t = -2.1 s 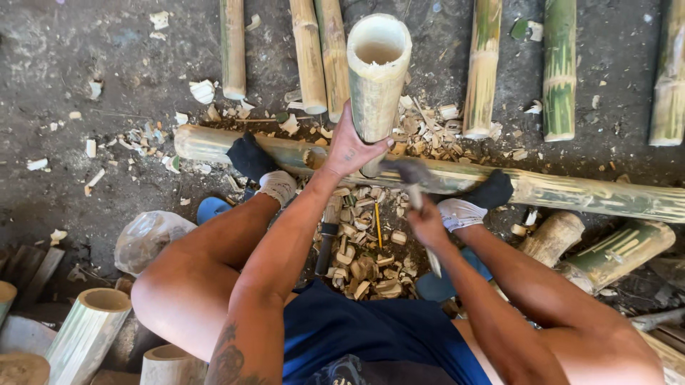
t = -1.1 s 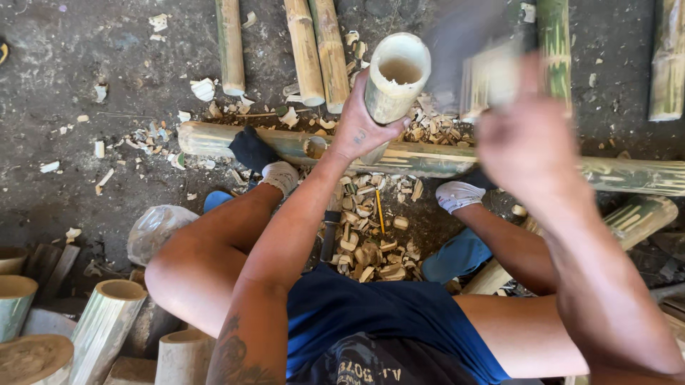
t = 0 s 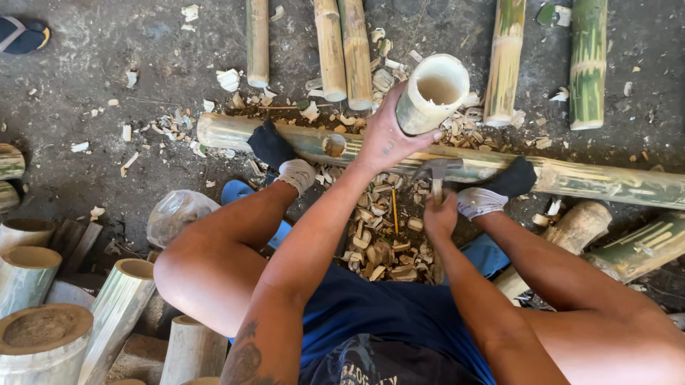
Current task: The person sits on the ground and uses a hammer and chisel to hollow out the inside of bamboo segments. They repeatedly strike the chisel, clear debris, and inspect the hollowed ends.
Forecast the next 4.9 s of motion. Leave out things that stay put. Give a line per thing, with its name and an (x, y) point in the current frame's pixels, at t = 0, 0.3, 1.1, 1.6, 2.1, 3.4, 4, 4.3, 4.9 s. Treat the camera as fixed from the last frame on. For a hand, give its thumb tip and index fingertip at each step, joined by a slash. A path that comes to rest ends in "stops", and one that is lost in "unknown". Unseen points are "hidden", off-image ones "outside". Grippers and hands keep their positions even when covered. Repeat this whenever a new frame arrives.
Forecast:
claw hammer with wooden handle: (438, 192) (476, 224) stops
short green-streaked bamboo tube: (424, 107) (428, 109) (447, 135) (454, 135) (398, 93) (311, 47) (302, 44) stops
left hand: (440, 139)/(413, 81) (438, 151)/(413, 78) (456, 168)/(447, 102) (477, 169)/(475, 98) (411, 136)/(393, 55) (343, 100)/(335, 110) (353, 110)/(354, 106) (363, 132)/(360, 131) (383, 167)/(378, 159)
right hand: (434, 191)/(445, 187) (508, 103)/(472, 92) (484, 119)/(451, 116) (513, 118)/(481, 114) (486, 77)/(429, 66) (341, 116)/(344, 111) (345, 151)/(342, 150) (359, 165)/(358, 166) (409, 202)/(411, 184)

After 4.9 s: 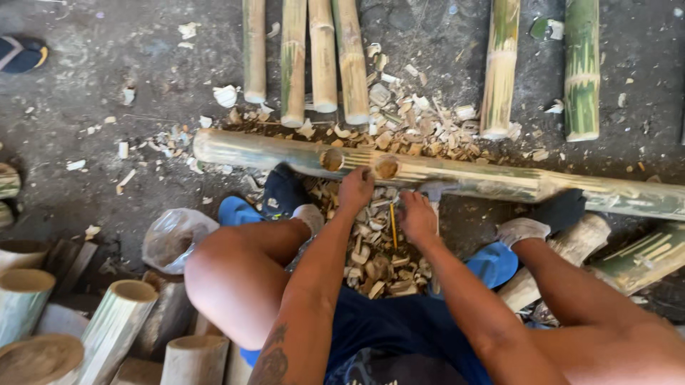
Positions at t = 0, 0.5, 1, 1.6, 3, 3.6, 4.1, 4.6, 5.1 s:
long bamboo pole with holes: (460, 178) (457, 187) (454, 194) (396, 178) (370, 167) stops
yellow pencil: (393, 227) (393, 227) (393, 227) (393, 227) (391, 171) (405, 158) (402, 177) (397, 182) (392, 163)
left hand: (374, 175)/(369, 168) (408, 180)/(410, 173) (428, 207)/(444, 164) (358, 194)/(367, 155) (353, 195)/(357, 155) (348, 189)/(356, 154) (348, 187)/(356, 153) (350, 189)/(356, 153) (357, 160)/(347, 146)
right hand: (401, 209)/(403, 191) (434, 199)/(457, 197) (478, 209)/(480, 175) (410, 194)/(401, 161) (394, 190)/(394, 195) (390, 167)/(393, 166) (390, 183)/(392, 184) (387, 187)/(389, 187) (380, 163)/(377, 161)

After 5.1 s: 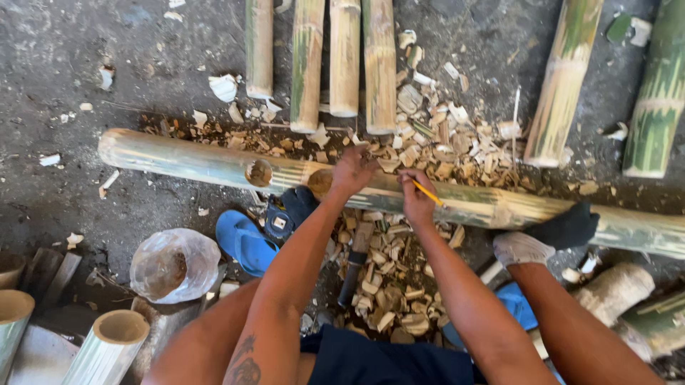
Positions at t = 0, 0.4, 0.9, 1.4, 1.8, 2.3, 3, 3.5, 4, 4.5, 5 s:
short tan bamboo tube: (345, 53) (337, 30) (366, 118) (362, 160) (348, 146) (485, 168) (503, 250) (500, 247) (513, 270) (498, 272) (509, 270)
yellow pencil: (425, 191) (425, 183) (426, 187) (427, 192) (448, 234) (432, 206) (421, 212) (414, 215) hidden hidden hidden
left hand: (376, 166)/(365, 145) (342, 92)/(345, 100) (385, 178)/(379, 175) (354, 149)/(335, 140) (360, 94)/(291, 52) (502, 205)/(449, 107) (472, 241)/(442, 140) (477, 235)/(438, 147) (469, 239)/(435, 159) (468, 243)/(432, 161) (471, 252)/(441, 154)
right hand: (405, 177)/(401, 173) (404, 166)/(398, 164) (393, 148)/(374, 156) (396, 184)/(385, 181) (419, 229)/(399, 184) (414, 194)/(416, 164) (409, 193)/(412, 173) stops

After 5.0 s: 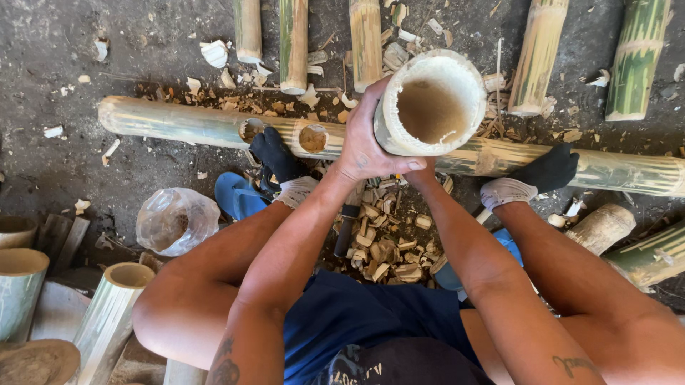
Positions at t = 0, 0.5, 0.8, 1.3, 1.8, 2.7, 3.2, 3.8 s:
short tan bamboo tube: (416, 120) (409, 114) (411, 116) (411, 112) (408, 127) (409, 118) (410, 82) (415, 53)
yellow pencil: hidden hidden hidden (409, 187) hidden hidden hidden (340, 117)
left hand: (425, 164)/(396, 73) (425, 162)/(393, 71) (420, 161)/(390, 77) (422, 154)/(387, 69) (420, 169)/(391, 85) (421, 161)/(388, 75) (424, 134)/(386, 50) (422, 110)/(383, 32)
right hand: (395, 149)/(396, 134) (393, 149)/(395, 135) (395, 150)/(397, 136) (398, 174)/(401, 161) (352, 188)/(360, 180) (401, 162)/(399, 151) (406, 128)/(409, 119) (378, 99)/(377, 97)

